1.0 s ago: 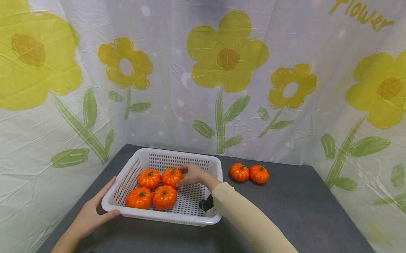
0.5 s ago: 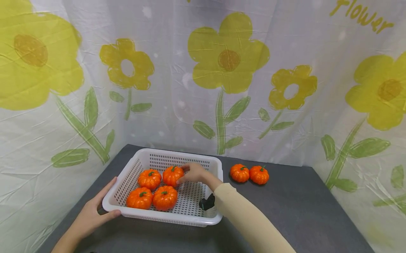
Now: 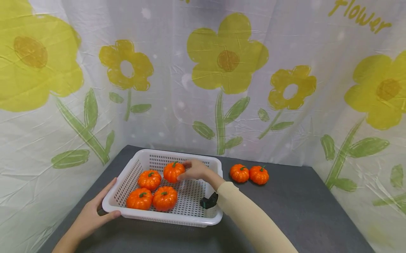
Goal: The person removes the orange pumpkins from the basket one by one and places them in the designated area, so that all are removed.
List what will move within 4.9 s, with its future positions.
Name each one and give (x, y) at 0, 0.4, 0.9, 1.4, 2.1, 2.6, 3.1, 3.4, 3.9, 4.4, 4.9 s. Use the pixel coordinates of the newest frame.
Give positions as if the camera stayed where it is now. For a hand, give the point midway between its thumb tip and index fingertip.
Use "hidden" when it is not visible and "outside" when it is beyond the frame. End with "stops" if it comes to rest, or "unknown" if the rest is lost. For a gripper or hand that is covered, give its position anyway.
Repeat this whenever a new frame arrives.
small orange pumpkin: (174, 172) (172, 170) (178, 164) (187, 163) (206, 163) (220, 165) (233, 171) (238, 176) (242, 185) (242, 190) (243, 189)
right hand: (176, 171) (174, 169) (180, 164) (189, 163) (209, 164) (222, 166) (236, 172) (241, 178) (244, 186) (243, 190) (244, 190)

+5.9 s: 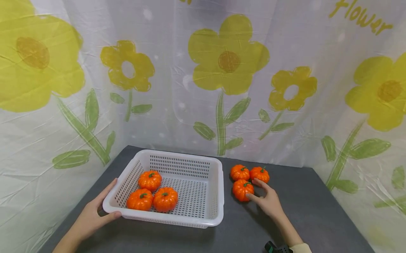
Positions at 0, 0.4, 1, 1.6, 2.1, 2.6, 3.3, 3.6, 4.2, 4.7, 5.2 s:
right hand: (246, 185) (244, 177) (229, 163) (215, 154) (205, 148) (194, 145) (178, 151) (175, 154) (171, 168) (167, 179) (168, 191)

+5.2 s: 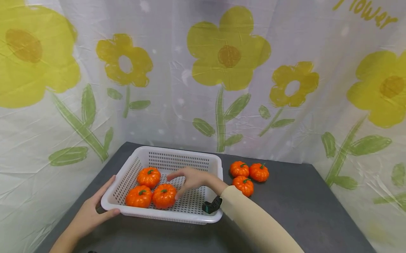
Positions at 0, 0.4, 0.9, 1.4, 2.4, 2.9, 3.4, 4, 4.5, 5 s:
small orange pumpkin: (164, 196) (164, 196) (164, 197) (164, 197) (166, 190) (164, 183) (170, 177) (182, 169) (195, 168) (212, 168)
right hand: (167, 188) (166, 191) (164, 192) (164, 193) (167, 186) (166, 181) (171, 175) (184, 168) (196, 167) (212, 168)

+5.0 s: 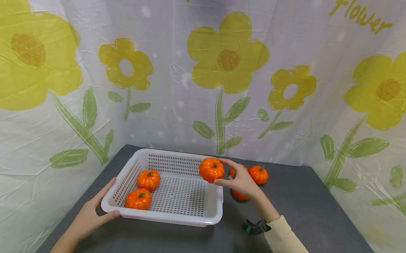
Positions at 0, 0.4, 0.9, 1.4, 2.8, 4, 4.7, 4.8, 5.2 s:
small orange pumpkin: (211, 170) (223, 169) (241, 172) (258, 175) (265, 190) stops
right hand: (212, 170) (224, 169) (241, 172) (258, 176) (264, 189) (263, 190) (265, 177) (263, 175) (253, 167)

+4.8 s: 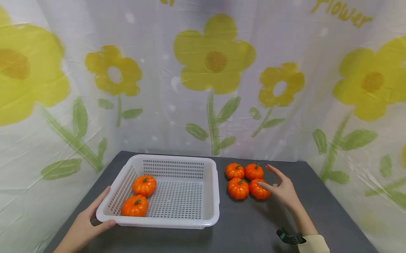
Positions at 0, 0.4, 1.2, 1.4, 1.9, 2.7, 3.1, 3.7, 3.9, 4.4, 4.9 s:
right hand: (258, 173) (248, 166) (219, 155) (215, 153) (203, 152) (171, 152) (159, 157) (152, 164) (150, 168) (149, 180) (148, 182)

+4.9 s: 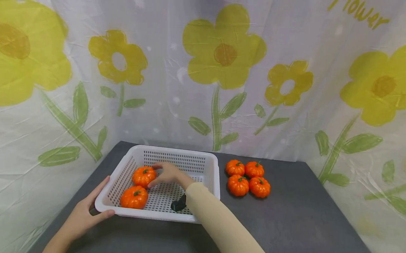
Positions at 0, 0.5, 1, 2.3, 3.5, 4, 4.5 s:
small orange pumpkin: (144, 177) (144, 176) (147, 175) (156, 160) (203, 160) (221, 165) (234, 173)
right hand: (147, 175) (146, 175) (147, 173) (158, 159) (204, 160) (221, 167) (235, 174)

